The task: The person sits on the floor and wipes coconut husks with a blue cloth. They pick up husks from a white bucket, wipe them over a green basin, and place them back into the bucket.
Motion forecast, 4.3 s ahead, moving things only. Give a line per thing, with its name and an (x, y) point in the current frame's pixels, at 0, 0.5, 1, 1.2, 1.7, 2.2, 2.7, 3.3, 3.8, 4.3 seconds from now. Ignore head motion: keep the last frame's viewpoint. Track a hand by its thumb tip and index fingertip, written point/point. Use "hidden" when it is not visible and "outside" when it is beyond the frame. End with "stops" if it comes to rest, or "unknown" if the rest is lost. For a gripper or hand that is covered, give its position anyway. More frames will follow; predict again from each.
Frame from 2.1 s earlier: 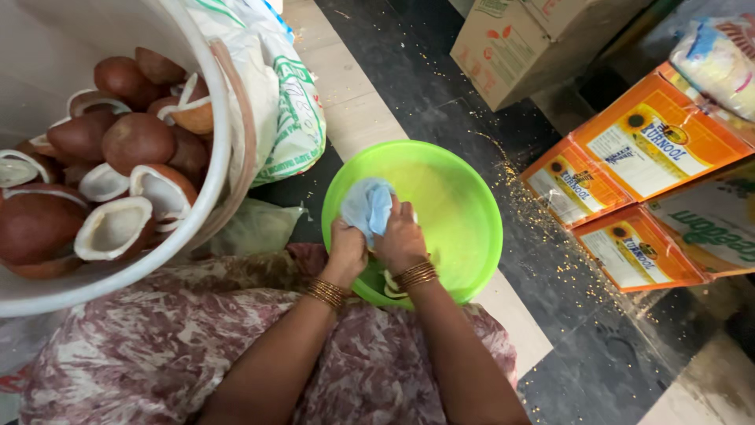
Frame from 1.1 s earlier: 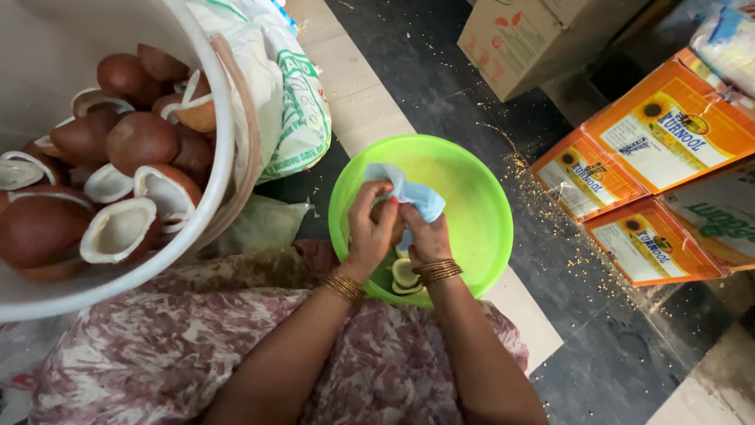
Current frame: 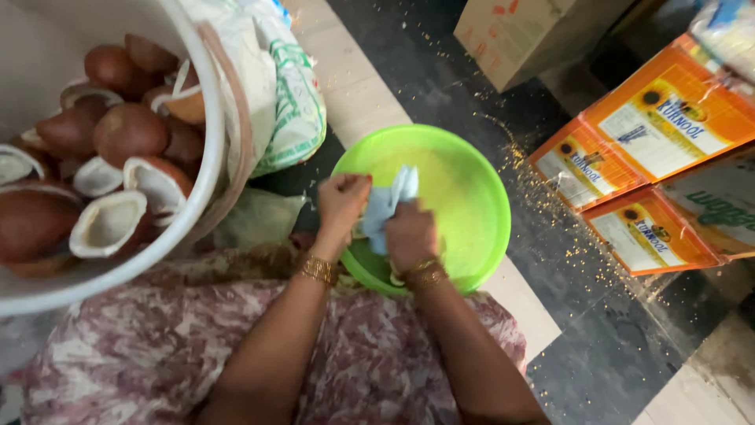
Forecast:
light blue cloth: (388, 205) (394, 200) (444, 202) (422, 189) (430, 224) (416, 214) (420, 182) (419, 177) (417, 181) (379, 180)
deep coconut half with white inside: (359, 203) (367, 207) (101, 127) (67, 183) (18, 159) stops
orange-brown coconut half: hidden hidden hidden hidden hidden hidden (386, 201) (412, 201) (392, 194) (373, 212)
left hand: (366, 176)/(367, 181) (378, 182)/(379, 187) (161, 105)/(121, 85) (207, 112)/(174, 75) (400, 219)/(394, 204) (384, 230)/(383, 233) (383, 206)/(382, 203) (400, 213)/(400, 199) (379, 200)/(384, 189) (375, 205)/(378, 197)
right hand: (400, 236)/(401, 232) (386, 242)/(372, 212) (436, 216)/(443, 207) (415, 218)/(421, 208) (369, 241)/(371, 235) (406, 214)/(407, 208) (416, 194)/(420, 184) (439, 192)/(429, 191) (423, 199)/(441, 200) (373, 213)/(384, 190)

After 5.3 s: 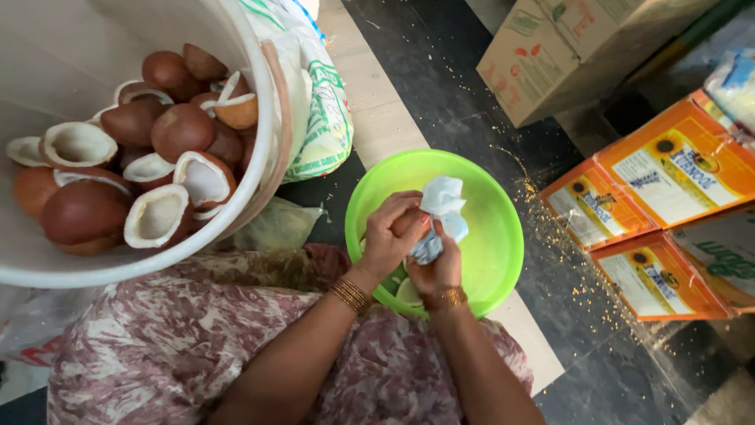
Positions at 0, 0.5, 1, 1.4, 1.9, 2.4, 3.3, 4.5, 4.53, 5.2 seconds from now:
light blue cloth: (440, 214) (444, 217) (467, 231) (410, 226) (454, 225) (439, 231) (478, 211) (445, 202) (427, 200) (411, 230)
orange-brown coconut half: (408, 222) (413, 210) (382, 201) (379, 199) (165, 124) (174, 154) stops
dark brown coconut half: hidden hidden hidden hidden hidden hidden (401, 213) (417, 242) (414, 240) (393, 215)
left hand: (416, 218)/(413, 204) (421, 215)/(424, 199) (378, 180)/(388, 183) (398, 192)/(392, 184) (267, 113)/(224, 79) (415, 219)/(416, 208) (395, 215)/(400, 220) (407, 214)/(400, 229) (402, 210)/(397, 225) (398, 189)/(406, 199)
right hand: (435, 221)/(423, 213) (404, 242)/(412, 225) (457, 245)/(452, 222) (407, 263)/(402, 247) (464, 232)/(459, 222) (394, 237)/(393, 228) (472, 223)/(485, 213) (443, 214)/(445, 210) (430, 220)/(432, 213) (393, 250)/(401, 230)

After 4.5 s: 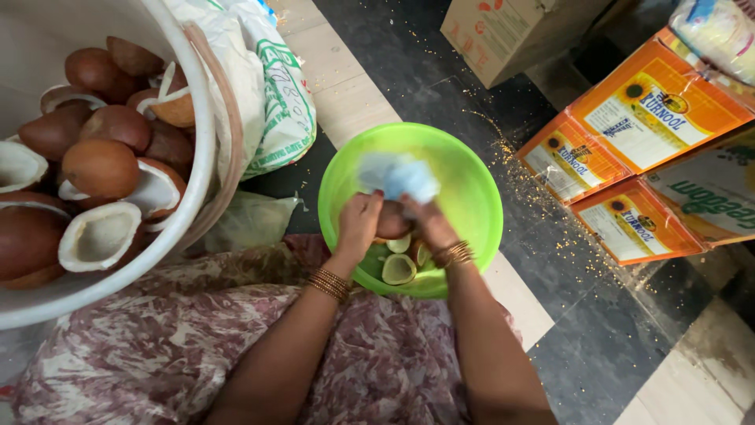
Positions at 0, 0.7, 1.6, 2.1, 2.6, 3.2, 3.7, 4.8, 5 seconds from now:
light blue cloth: (398, 178) (383, 213) (436, 198) (392, 201) (464, 192) (418, 200) (420, 206) (437, 208) (405, 194)
dark brown coconut half: (393, 220) (366, 198) (362, 190) (364, 198) (164, 133) (49, 191) stops
left hand: (373, 192)/(370, 208) (363, 172)/(373, 181) (352, 163)/(364, 164) (380, 191)/(380, 182) (210, 120)/(132, 88) (370, 196)/(363, 180) (365, 203)/(365, 193) (393, 230)/(389, 222) (381, 205)/(384, 209)
right hand: (403, 198)/(405, 191) (367, 236)/(372, 214) (424, 223)/(430, 195) (378, 242)/(376, 221) (453, 215)/(458, 209) (413, 213)/(416, 211) (401, 228)/(404, 228) (436, 196)/(440, 188) (385, 213)/(393, 204)

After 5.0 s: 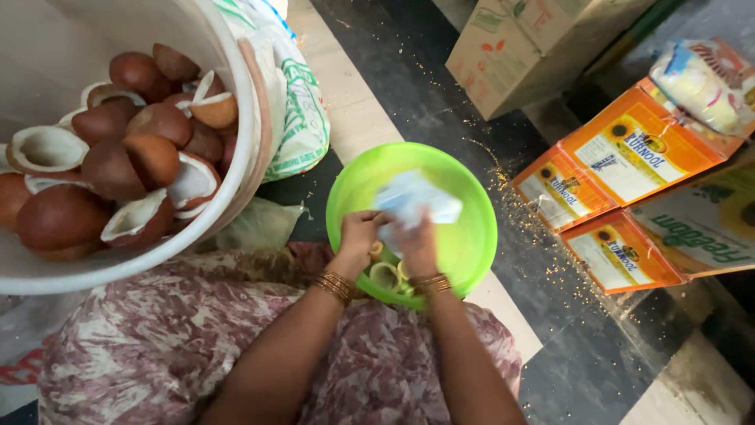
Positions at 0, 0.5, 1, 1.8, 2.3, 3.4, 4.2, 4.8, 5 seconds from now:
light blue cloth: (414, 203) (425, 187) (422, 200) (406, 173) (382, 191) (386, 207) (393, 227) (422, 210) (415, 217)
reddish-brown coconut half: (385, 224) (414, 206) (403, 198) (400, 207) (370, 213) (357, 191) (326, 156) (156, 153) (156, 153)
left hand: (389, 213)/(391, 217) (406, 220)/(410, 211) (395, 220)/(401, 210) (396, 220)/(399, 213) (359, 189)/(367, 186) (376, 182)/(374, 180) (350, 155)/(329, 141) (375, 175)/(372, 163) (378, 195)/(367, 180)
right hand: (394, 220)/(401, 212) (439, 201)/(424, 199) (421, 210)/(421, 210) (422, 193)/(419, 189) (379, 217)/(381, 208) (379, 241)/(373, 231) (408, 242)/(402, 225) (401, 222)/(404, 213) (386, 237)/(387, 218)

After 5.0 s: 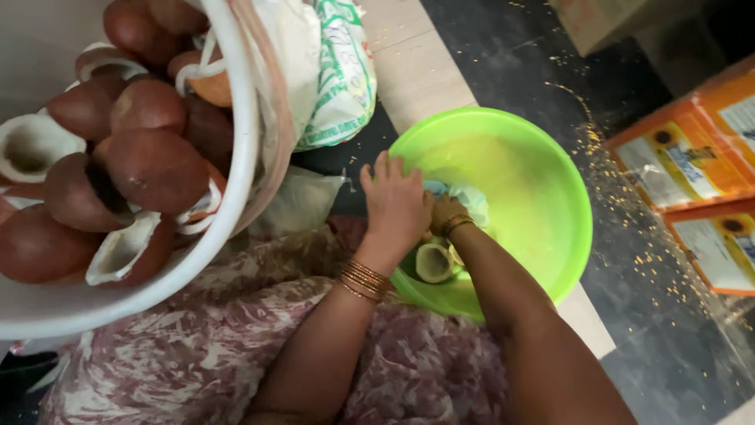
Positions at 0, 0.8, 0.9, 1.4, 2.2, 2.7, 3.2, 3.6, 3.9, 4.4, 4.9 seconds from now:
light blue cloth: (462, 198) (460, 192) (459, 194) (446, 201) (545, 224) (487, 217) (473, 174) (423, 189) (464, 215) (441, 200) (433, 223)
shallow orange-brown coconut piece: hidden hidden hidden hidden (425, 208) (427, 210) (450, 206) (388, 168) (421, 183) (471, 219) (416, 216)
left hand: (428, 193)/(415, 173) (421, 201)/(409, 186) (424, 195)/(411, 186) (431, 192)/(430, 169) (425, 208)/(425, 208) (433, 204)/(432, 209) (437, 217)/(439, 204) (389, 179)/(392, 168) (413, 193)/(415, 183) (456, 231)/(466, 220) (409, 195)/(410, 182)
right hand: (428, 220)/(430, 196) (434, 222)/(433, 203) (431, 220)/(429, 195) (435, 201)/(429, 193) (518, 235)/(527, 212) (483, 232)/(486, 201) (487, 185)/(485, 181) (440, 234)/(434, 215) (456, 231)/(454, 205) (482, 194)/(463, 191) (426, 227)/(423, 202)

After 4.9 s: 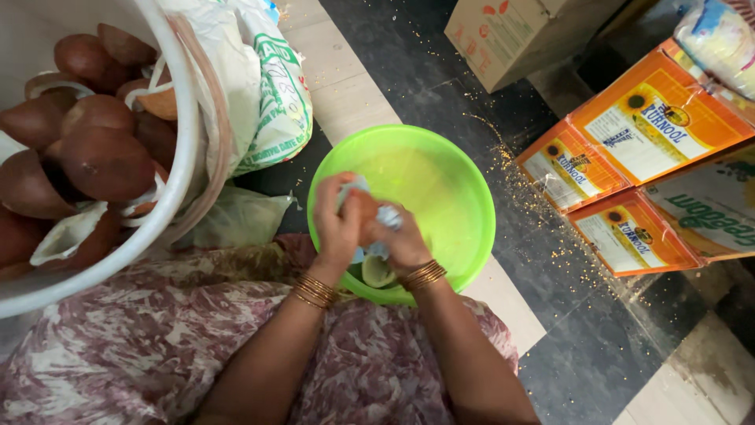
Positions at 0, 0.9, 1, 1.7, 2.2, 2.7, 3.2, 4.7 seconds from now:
light blue cloth: (375, 218) (394, 211) (401, 197) (389, 230) (424, 220) (413, 204) (390, 205) (398, 196)
shallow orange-brown coconut piece: (360, 214) (369, 192) (365, 192) (382, 206) (198, 109) (139, 134) stops
left hand: (349, 189)/(349, 179) (385, 193)/(382, 177) (384, 197)/(366, 174) (401, 217)/(391, 190) (232, 105)/(120, 58) (385, 189)/(383, 170) (367, 197)/(370, 194) (363, 176)/(369, 170)
right hand: (369, 221)/(366, 203) (361, 236)/(357, 213) (383, 231)/(377, 218) (362, 239)/(369, 208) (431, 225)/(438, 209) (377, 218)/(379, 210) (365, 211)/(367, 204) (389, 202)/(389, 189)

